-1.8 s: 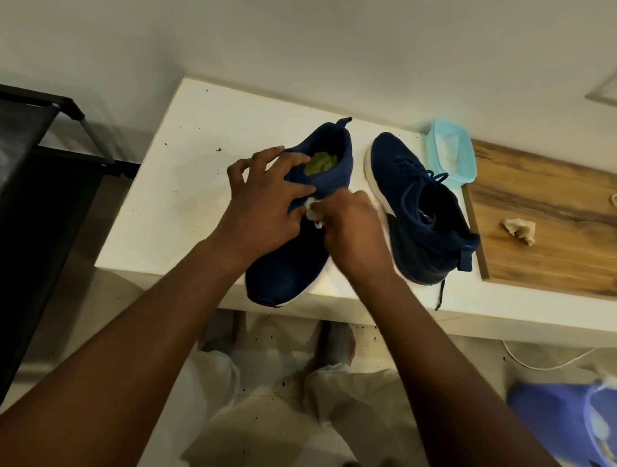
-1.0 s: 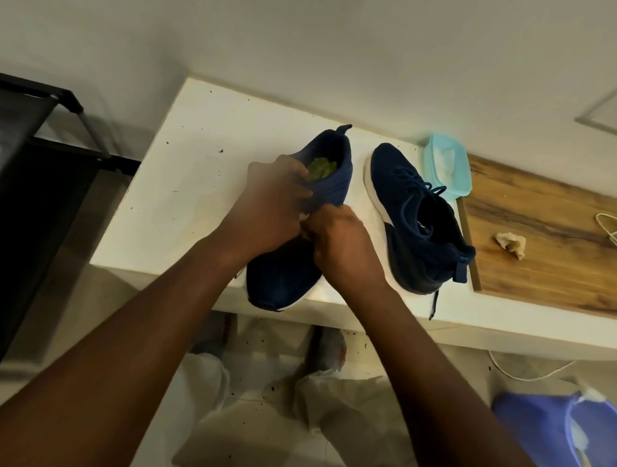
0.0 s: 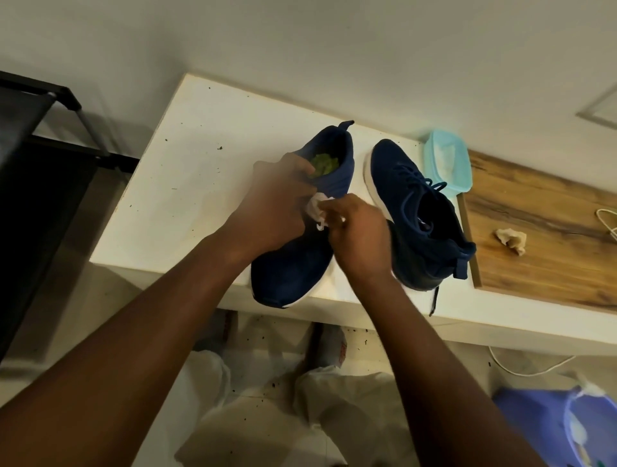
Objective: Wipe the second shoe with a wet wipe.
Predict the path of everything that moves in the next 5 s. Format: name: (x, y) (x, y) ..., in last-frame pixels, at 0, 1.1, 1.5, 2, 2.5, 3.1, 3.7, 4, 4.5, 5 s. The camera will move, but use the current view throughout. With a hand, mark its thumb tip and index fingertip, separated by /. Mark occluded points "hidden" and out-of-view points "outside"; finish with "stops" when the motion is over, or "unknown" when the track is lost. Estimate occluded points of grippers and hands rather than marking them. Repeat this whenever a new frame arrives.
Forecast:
white wet wipe: (317, 207) (353, 203) (355, 192) (356, 208) (335, 189) (332, 196) (369, 185) (337, 203) (333, 226) (328, 202)
left hand: (295, 211)/(314, 185) (312, 179)/(328, 155) (364, 208)/(360, 179) (341, 219)/(343, 213) (327, 203)/(337, 189) (328, 199)/(326, 192) (326, 195)/(327, 183) (314, 211)/(318, 190) (302, 213)/(314, 191) (300, 217)/(316, 184)
right hand: (331, 216)/(322, 211) (360, 210)/(343, 188) (395, 182)/(356, 185) (381, 192)/(376, 184) (345, 208)/(335, 206) (362, 188)/(379, 164) (366, 190)/(384, 182) (335, 210)/(336, 215) (343, 215)/(334, 215) (335, 211)/(327, 214)

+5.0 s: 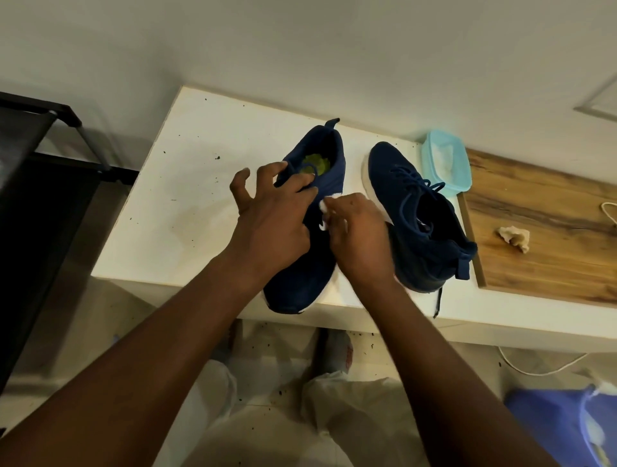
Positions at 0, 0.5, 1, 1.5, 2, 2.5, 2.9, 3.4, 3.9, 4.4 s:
white wet wipe: (325, 207) (312, 227) (324, 222) (317, 220) (321, 217) (328, 215) (333, 213) (340, 211) (328, 239) (327, 228)
right hand: (332, 216)/(325, 218) (320, 230)/(316, 227) (334, 215)/(335, 224) (322, 219)/(322, 228) (329, 213)/(326, 219) (324, 220)/(323, 224) (325, 223)/(319, 227) (346, 208)/(338, 210) (329, 242)/(320, 240) (334, 230)/(322, 218)

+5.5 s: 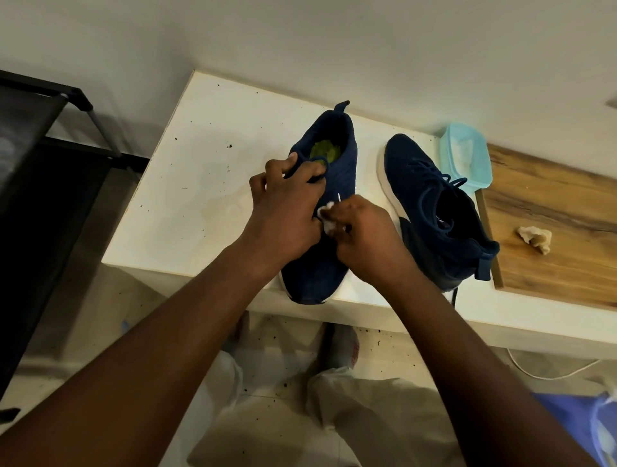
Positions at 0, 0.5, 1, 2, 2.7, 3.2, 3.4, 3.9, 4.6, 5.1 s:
white wet wipe: (327, 219) (347, 204) (337, 208) (326, 228) (330, 237) (332, 243) (332, 195) (337, 283) (339, 216) (348, 228)
left hand: (316, 216)/(324, 176) (316, 216)/(324, 176) (315, 217)/(323, 175) (317, 216)/(324, 174) (317, 215)/(324, 174) (315, 190)/(317, 163) (319, 185)/(320, 160) (308, 188)/(311, 152) (315, 231)/(316, 157) (309, 286)/(317, 178)
right hand: (336, 233)/(321, 217) (342, 201)/(346, 200) (344, 201)/(332, 195) (332, 227)/(321, 227) (336, 212)/(322, 217) (330, 241)/(327, 239) (339, 197)/(331, 191) (344, 282)/(329, 281) (346, 218)/(339, 211) (350, 228)/(346, 224)

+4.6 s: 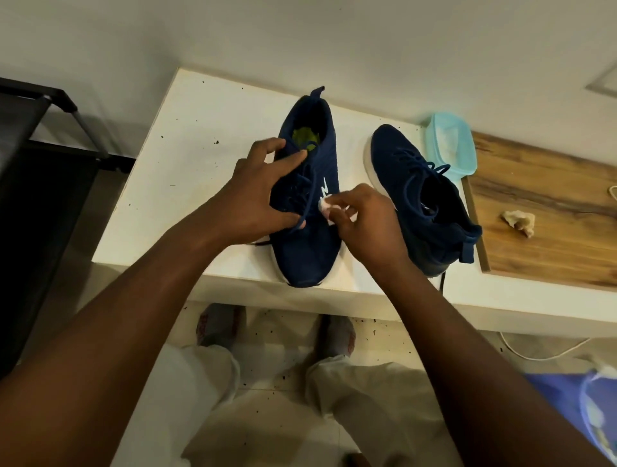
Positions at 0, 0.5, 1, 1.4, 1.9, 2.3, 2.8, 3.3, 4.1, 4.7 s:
navy blue sneaker: (307, 191) (310, 188) (311, 188) (312, 187) (312, 186) (313, 188) (318, 187) (320, 185) (320, 189) (326, 187)
white wet wipe: (327, 207) (336, 218) (336, 216) (333, 221) (326, 257) (342, 236) (352, 217) (345, 231) (314, 251) (330, 183)
left hand: (303, 223)/(301, 149) (299, 276)/(303, 171) (299, 277)/(302, 171) (298, 276)/(301, 175) (306, 276)/(302, 175) (324, 237)/(306, 175) (327, 177)/(319, 136) (371, 147)/(325, 142) (312, 235)/(283, 178) (331, 274)/(309, 213)
right hand: (333, 209)/(327, 202) (338, 218)/(334, 214) (342, 215)/(337, 211) (341, 221)/(334, 217) (327, 254)/(330, 254) (345, 234)/(346, 235) (352, 214)/(356, 221) (345, 223)/(348, 230) (323, 248)/(307, 243) (336, 179)/(333, 171)

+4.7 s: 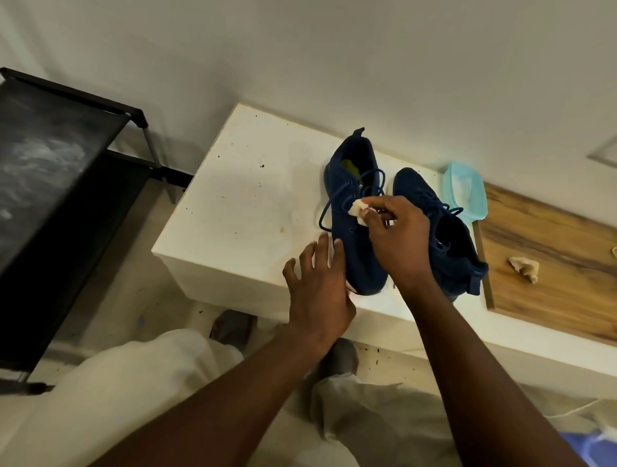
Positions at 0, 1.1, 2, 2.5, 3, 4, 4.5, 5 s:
navy blue sneaker: (355, 214) (360, 215) (315, 247) (325, 252) (320, 252) (299, 243) (320, 248) (326, 245)
white wet wipe: (360, 211) (392, 239) (357, 192) (370, 195) (366, 195) (315, 260) (369, 172) (335, 235)
left hand: (350, 290)/(338, 234) (369, 212)/(346, 198) (331, 210)/(324, 207) (343, 234)/(336, 212) (335, 239)/(331, 219) (303, 220)/(300, 204) (331, 227)/(324, 211) (338, 223)/(334, 216)
right hand: (366, 208)/(363, 201) (399, 238)/(394, 236) (367, 196)/(357, 189) (376, 195)/(369, 190) (372, 194)/(366, 190) (328, 254)/(315, 249) (382, 173)/(370, 171) (342, 236)/(331, 229)

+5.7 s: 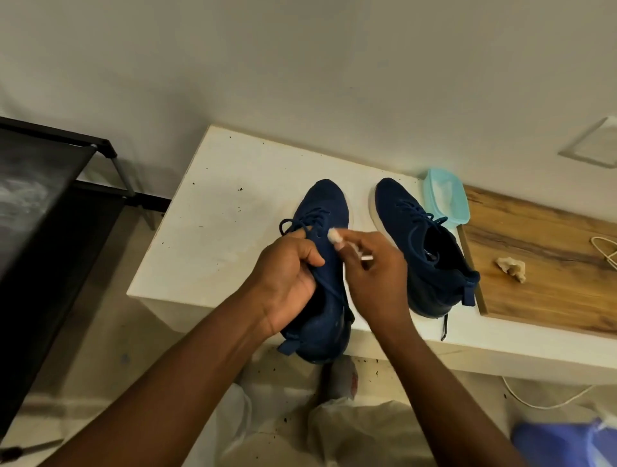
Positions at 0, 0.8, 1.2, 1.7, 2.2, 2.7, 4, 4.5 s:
navy blue sneaker: (319, 272) (325, 270) (325, 270) (319, 268) (312, 265) (317, 241) (318, 239) (313, 242)
white wet wipe: (336, 237) (344, 240) (346, 240) (331, 240) (310, 269) (348, 245) (335, 280) (342, 266)
left hand: (323, 265)/(335, 236) (301, 210)/(333, 222) (300, 200)/(336, 220) (315, 235)/(328, 228) (318, 227)/(329, 226) (345, 263)/(344, 256) (344, 252)/(338, 277) (327, 263)/(333, 276)
right hand: (341, 238)/(334, 227) (351, 239)/(342, 231) (359, 246)/(345, 234) (335, 243)/(330, 232) (317, 267)/(311, 261) (351, 246)/(346, 232) (343, 281)/(332, 287) (350, 271)/(343, 262)

